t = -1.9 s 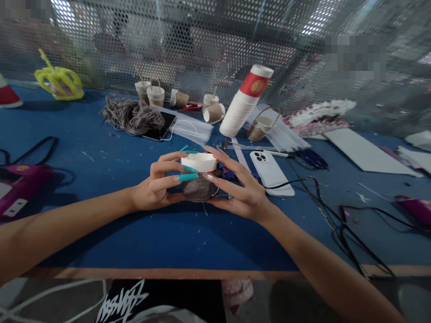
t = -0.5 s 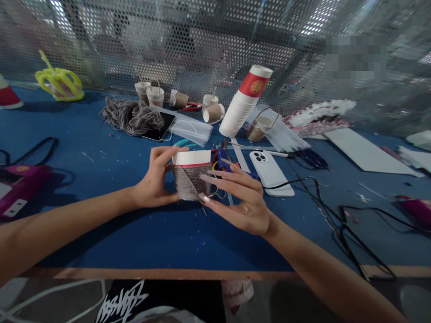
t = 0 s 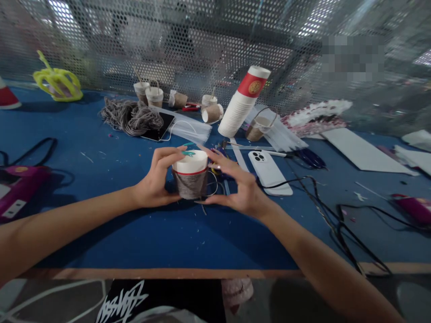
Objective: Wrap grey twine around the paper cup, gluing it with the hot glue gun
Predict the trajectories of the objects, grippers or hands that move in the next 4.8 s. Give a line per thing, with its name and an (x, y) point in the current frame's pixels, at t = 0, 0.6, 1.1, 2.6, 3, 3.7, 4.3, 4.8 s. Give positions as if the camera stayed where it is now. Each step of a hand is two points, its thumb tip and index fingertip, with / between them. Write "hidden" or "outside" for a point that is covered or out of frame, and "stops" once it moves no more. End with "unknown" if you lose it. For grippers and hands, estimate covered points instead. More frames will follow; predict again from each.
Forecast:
twine-wrapped paper cup: (191, 175) (189, 167) (187, 164) (188, 166) (188, 167) (187, 163) stops
blue hot glue gun: (221, 161) (227, 166) (259, 153) (241, 165) (242, 165) (247, 163) stops
left hand: (190, 193)/(187, 155) (187, 182)/(185, 148) (187, 177)/(185, 146) (187, 177)/(190, 144) (187, 178)/(189, 144) (188, 181)/(182, 145) (187, 178)/(177, 146) (187, 178)/(174, 145)
right hand: (205, 200)/(207, 165) (233, 177)/(231, 163) (234, 164)/(238, 171) (219, 177)/(229, 183) (222, 177)/(233, 184) (223, 173)/(237, 186) (225, 171)/(237, 183) (225, 170)/(238, 181)

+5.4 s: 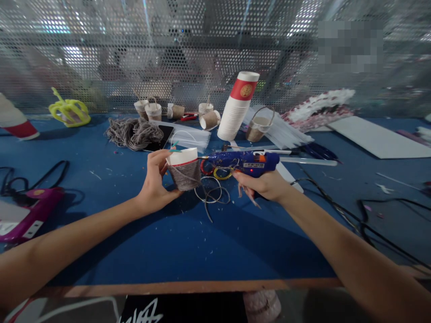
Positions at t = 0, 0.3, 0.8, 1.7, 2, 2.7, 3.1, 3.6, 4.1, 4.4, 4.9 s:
twine-wrapped paper cup: (184, 170) (185, 170) (186, 171) (186, 171) (188, 173) (193, 180) (191, 179) (192, 180) (193, 184) stops
blue hot glue gun: (246, 162) (247, 162) (242, 162) (221, 168) stops
grey twine strand: (209, 191) (209, 191) (209, 191) (209, 192) (212, 186) (215, 175) (215, 173) (214, 180) (215, 185) stops
left hand: (189, 187)/(171, 156) (188, 188)/(171, 156) (191, 195)/(172, 157) (189, 190)/(170, 155) (189, 189)/(178, 155) (193, 195)/(188, 161) (193, 194)/(186, 159) (189, 192)/(191, 169) (190, 197)/(198, 178) (191, 197)/(199, 179) (192, 200)/(198, 176)
right hand: (227, 176)/(245, 186) (228, 176)/(243, 185) (224, 171)/(235, 178) (211, 170)/(209, 169) (223, 163)/(223, 156) (235, 156)/(233, 148) (234, 158)/(232, 150) (225, 160)/(229, 154) (220, 161)/(226, 158) (216, 162)/(221, 161) (212, 170)/(218, 163)

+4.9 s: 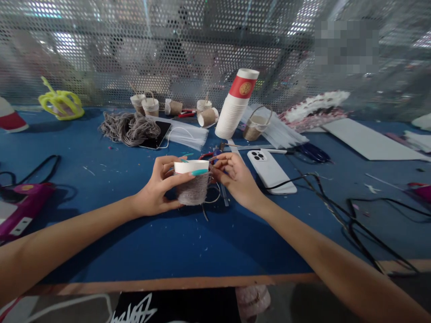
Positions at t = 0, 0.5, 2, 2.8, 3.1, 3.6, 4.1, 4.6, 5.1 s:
left hand: (189, 197)/(196, 174) (188, 199)/(193, 169) (185, 192)/(179, 153) (192, 200)/(188, 161) (188, 199)/(185, 157) (184, 193)/(184, 176) (185, 192)/(190, 170) (190, 197)/(192, 176) (191, 199)/(195, 178)
right hand: (209, 167)/(216, 160) (225, 193)/(226, 178) (222, 206)/(216, 191) (198, 199)/(205, 161) (199, 198)/(211, 153) (199, 199)/(232, 148) (197, 198)/(228, 153) (197, 197)/(229, 152) (197, 196)/(224, 156)

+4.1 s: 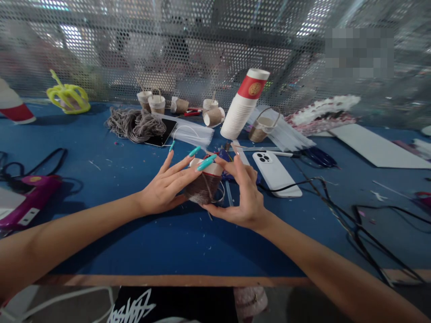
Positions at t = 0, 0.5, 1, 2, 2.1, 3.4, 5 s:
twine-wrapped paper cup: (204, 182) (204, 183) (204, 183) (204, 181) (204, 180) (204, 182) (208, 171)
grey twine strand: (220, 193) (221, 193) (220, 193) (220, 193) (220, 192) (220, 193) (209, 198)
left hand: (190, 190)/(198, 169) (195, 196)/(201, 175) (196, 198)/(203, 177) (194, 198)/(193, 169) (193, 196)/(185, 165) (194, 196)/(189, 184) unknown
right hand: (202, 197)/(239, 153) (203, 196)/(241, 152) (202, 195)/(235, 156) (202, 195)/(234, 153) (203, 196)/(229, 152) (202, 200)/(218, 155) (204, 188)/(219, 149)

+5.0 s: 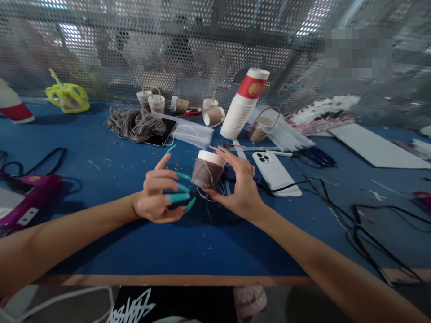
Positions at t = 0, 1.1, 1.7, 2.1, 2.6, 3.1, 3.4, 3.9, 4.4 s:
twine-wrapped paper cup: (208, 170) (197, 177) (192, 166) (188, 163) (189, 167) stops
blue hot glue gun: (229, 170) (229, 170) (230, 169) (253, 156) (247, 167) (244, 169) (244, 169) (246, 168) (249, 167)
grey twine strand: (209, 197) (216, 190) (212, 188) stops
right hand: (204, 187)/(219, 148) (205, 203)/(215, 152) (237, 180)/(233, 164) (237, 160)/(246, 169) (224, 177)/(238, 189) (223, 179)/(240, 192) (224, 180)/(242, 192) (226, 180)/(245, 195) (230, 178)/(248, 196)

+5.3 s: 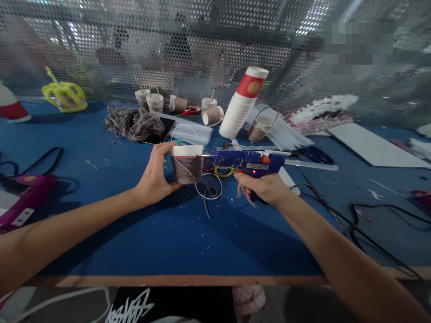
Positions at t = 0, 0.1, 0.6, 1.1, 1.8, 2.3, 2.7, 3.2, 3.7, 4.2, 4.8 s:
twine-wrapped paper cup: (188, 164) (187, 164) (186, 163) (186, 163) (185, 164) (187, 166) (187, 164) (189, 166) (191, 169) (191, 170) (194, 175)
blue hot glue gun: (251, 163) (251, 163) (254, 162) (255, 161) (256, 161) (232, 166) (225, 160) stops
grey twine strand: (209, 188) (209, 188) (210, 188) (210, 188) (210, 188) (211, 189) (212, 192) (210, 188) (216, 179) (215, 178) (216, 183)
left hand: (189, 178)/(179, 146) (189, 178)/(178, 146) (188, 178)/(177, 144) (189, 181)/(175, 144) (188, 187)/(172, 145) (190, 193)/(174, 146) (189, 185)/(174, 143) (190, 185)/(178, 143) (191, 185)/(187, 146) (190, 188)/(184, 145) (192, 189)/(197, 162)
right hand: (231, 175)/(242, 180) (232, 175)/(243, 180) (236, 175)/(247, 185) (234, 174)/(250, 188) (235, 176)/(252, 190) (229, 182)/(236, 167) (230, 163)/(230, 159) (218, 181)/(227, 199) (241, 155)/(247, 177) (235, 156)/(241, 177) (227, 158)/(235, 178)

